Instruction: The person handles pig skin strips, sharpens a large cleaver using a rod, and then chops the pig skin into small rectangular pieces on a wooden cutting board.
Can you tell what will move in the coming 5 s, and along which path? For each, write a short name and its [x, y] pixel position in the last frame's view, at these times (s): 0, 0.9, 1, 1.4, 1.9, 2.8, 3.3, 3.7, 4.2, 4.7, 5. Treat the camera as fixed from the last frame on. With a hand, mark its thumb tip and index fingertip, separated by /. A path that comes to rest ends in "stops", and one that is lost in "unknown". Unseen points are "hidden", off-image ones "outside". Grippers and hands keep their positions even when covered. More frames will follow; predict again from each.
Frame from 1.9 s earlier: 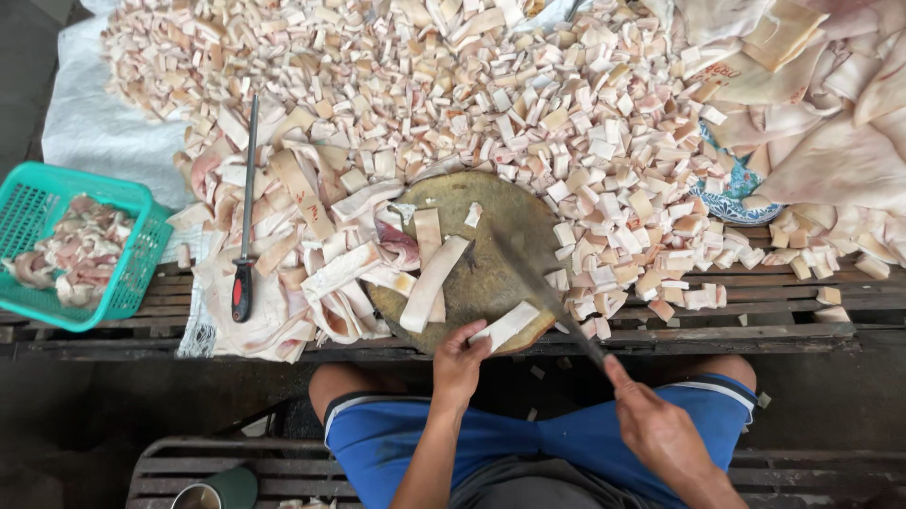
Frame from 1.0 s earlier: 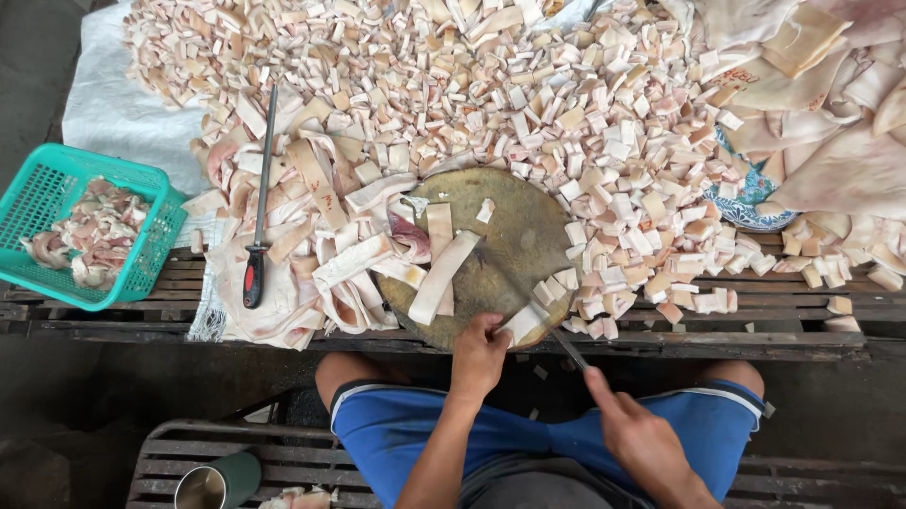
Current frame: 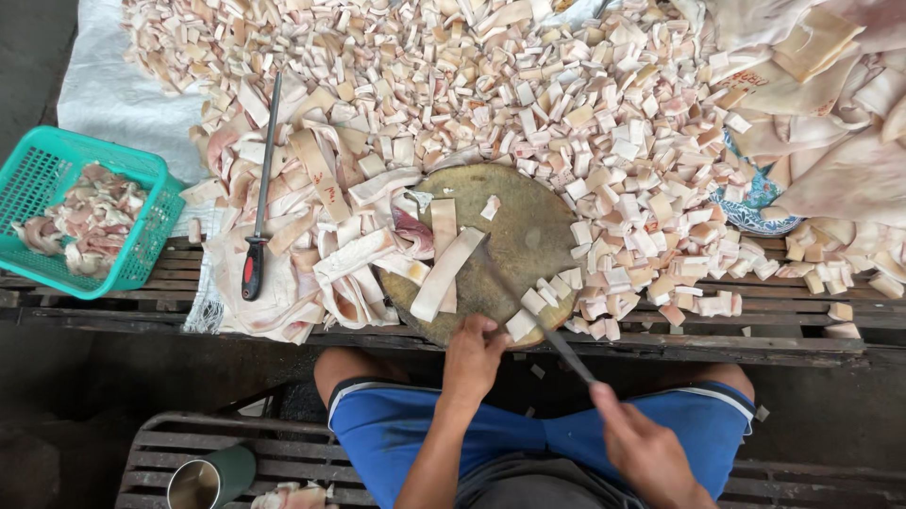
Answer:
large dark cleaver: [538, 320] [634, 228] [625, 242] [573, 293] [573, 271] [546, 304] [540, 307] [543, 312] [548, 301] [584, 281] [546, 288]
long pale pig skin strip: [446, 273] [473, 286] [489, 292] [493, 351] [513, 333] [513, 336] [513, 334] [518, 331] [525, 323] [522, 327] [519, 330]
left hand: [507, 334]/[491, 324] [470, 296]/[478, 277] [481, 301]/[492, 283] [468, 371]/[480, 361] [485, 357]/[496, 346] [490, 357]/[498, 345] [498, 351]/[495, 343] [506, 346]/[498, 340] [515, 336]/[503, 330] stops
right hand: [610, 427]/[596, 380] [678, 328]/[683, 286] [668, 341]/[673, 300] [619, 391]/[624, 348] [633, 394]/[642, 352] [617, 408]/[609, 360] [614, 410]/[601, 361] [604, 408]/[597, 364] [605, 410]/[603, 365] [619, 408]/[631, 376] [620, 414]/[621, 373]

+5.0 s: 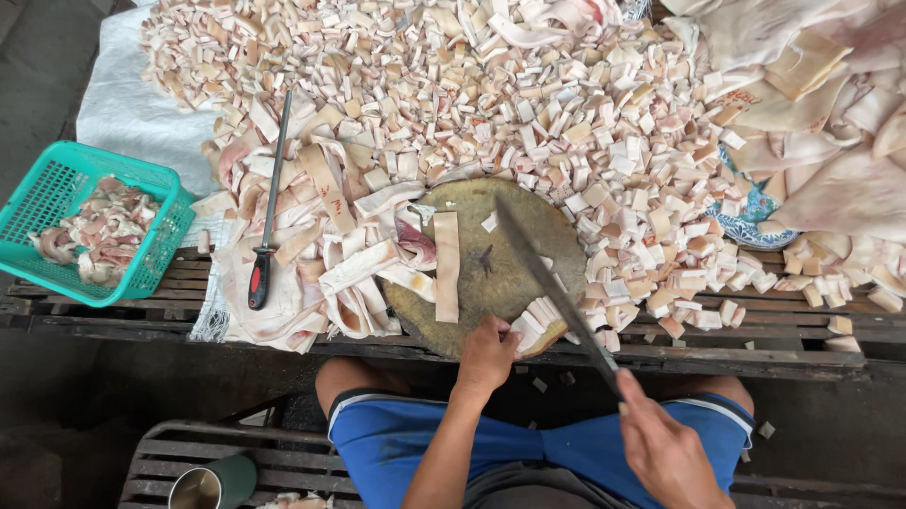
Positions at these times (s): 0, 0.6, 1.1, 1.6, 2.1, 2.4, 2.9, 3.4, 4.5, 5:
large dark cleaver: [555, 290] [555, 309] [614, 260] [613, 274] [634, 272] [590, 283] [579, 283] [569, 289] [578, 291] [545, 311]
tan pig skin strip with red patch: [447, 266] [451, 255] [464, 243] [531, 310] [526, 319] [519, 330] [517, 325] [516, 326] [521, 326] [520, 320]
left hand: [519, 330]/[505, 328] [475, 309]/[444, 284] [465, 289]/[463, 267] [489, 329]/[507, 313] [484, 344]/[497, 332] [485, 345]/[497, 332] [493, 344]/[499, 335] [500, 337]/[503, 327] [507, 334]/[496, 329] [443, 305]/[439, 282]
right hand: [626, 417]/[628, 376] [621, 431]/[625, 385] [659, 355]/[663, 313] [651, 383]/[663, 338] [659, 391]/[678, 368] [654, 404]/[660, 356] [645, 413]/[648, 367] [640, 416]/[642, 370] [645, 422]/[656, 385] [620, 431]/[620, 385]

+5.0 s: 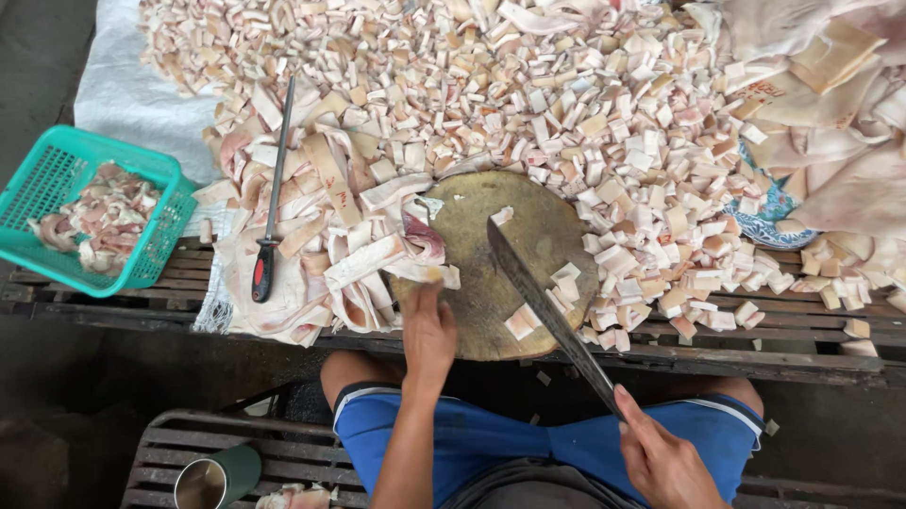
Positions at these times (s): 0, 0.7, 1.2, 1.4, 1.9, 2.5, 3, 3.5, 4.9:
large dark cleaver: [548, 314] [592, 269] [604, 281] [598, 281] [554, 302] [529, 320] [538, 323] [556, 289] [596, 297]
thick white pig skin strip: [364, 262] [393, 265] [558, 298] [562, 296] [547, 310] stops
pinkish pig skin strip with pointed tip: hidden hidden [497, 347] [519, 361] [505, 354] [506, 366] [489, 341] [501, 325] [496, 305]
curved white pig skin strip: hidden hidden [368, 361] [368, 361] [368, 361] [368, 361] [368, 361] [356, 360] [381, 224]
left hand: [444, 307]/[439, 284] [398, 281]/[382, 249] [576, 311]/[552, 271] [570, 324]/[531, 270] [505, 361]/[460, 351] [500, 358]/[493, 361] [468, 343]/[470, 333] [398, 339]/[336, 346] [521, 344]/[496, 295]
right hand: [623, 436]/[624, 390] [646, 369]/[647, 326] [644, 390]/[653, 347] [635, 390]/[644, 346] [616, 415]/[618, 366] [624, 438]/[626, 396] [622, 418]/[608, 369] [607, 402]/[613, 356] [645, 408]/[654, 361]

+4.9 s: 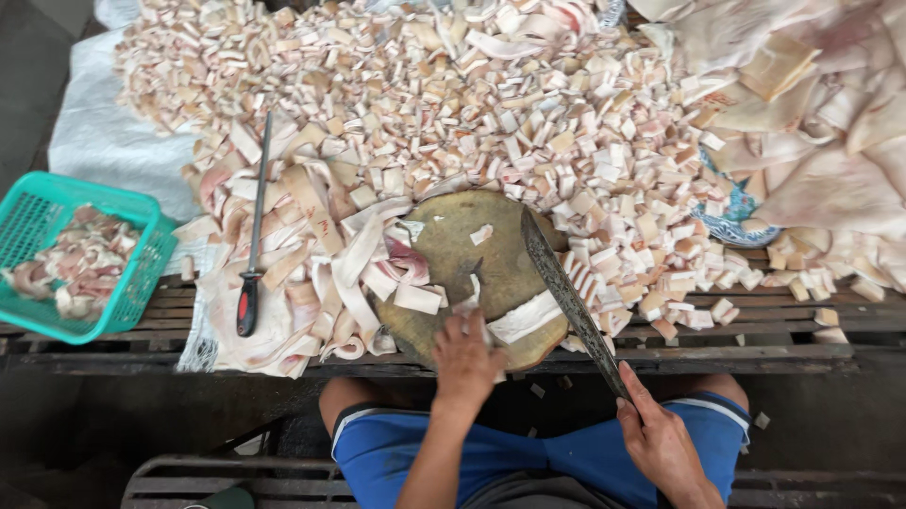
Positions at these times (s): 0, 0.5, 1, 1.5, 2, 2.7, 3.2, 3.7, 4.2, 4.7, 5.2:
large dark cleaver: [569, 300] [634, 229] [612, 246] [555, 297] [574, 281] [550, 294] [541, 301] [534, 313] [538, 332] [554, 314] [648, 199]
thick white pig skin strip: [527, 317] [535, 299] [531, 303] [530, 305] [531, 303] [527, 312] [521, 317] [515, 321] [511, 329] hidden hidden
pinkish pig skin strip with pointed tip: [473, 314] [440, 308] [440, 308] [440, 308] [440, 308] [440, 308] [440, 308] [440, 308] [440, 308] [451, 302] [519, 289]
left hand: [501, 350]/[474, 304] [516, 335]/[507, 300] [515, 333]/[506, 298] [505, 336]/[504, 312] [496, 337]/[500, 321] [495, 336]/[499, 320] [493, 334]/[500, 319] [496, 333]/[499, 322] [493, 332]/[496, 330] [447, 330]/[423, 307] [518, 309]/[514, 287]
right hand: [622, 403]/[627, 357] [665, 381]/[693, 351] [661, 381]/[677, 342] [629, 393]/[619, 348] [633, 378]/[632, 338] [624, 393]/[612, 342] [620, 395]/[608, 350] [612, 411]/[600, 359] [616, 424]/[600, 372] [636, 393]/[621, 347] [674, 312]/[682, 272]

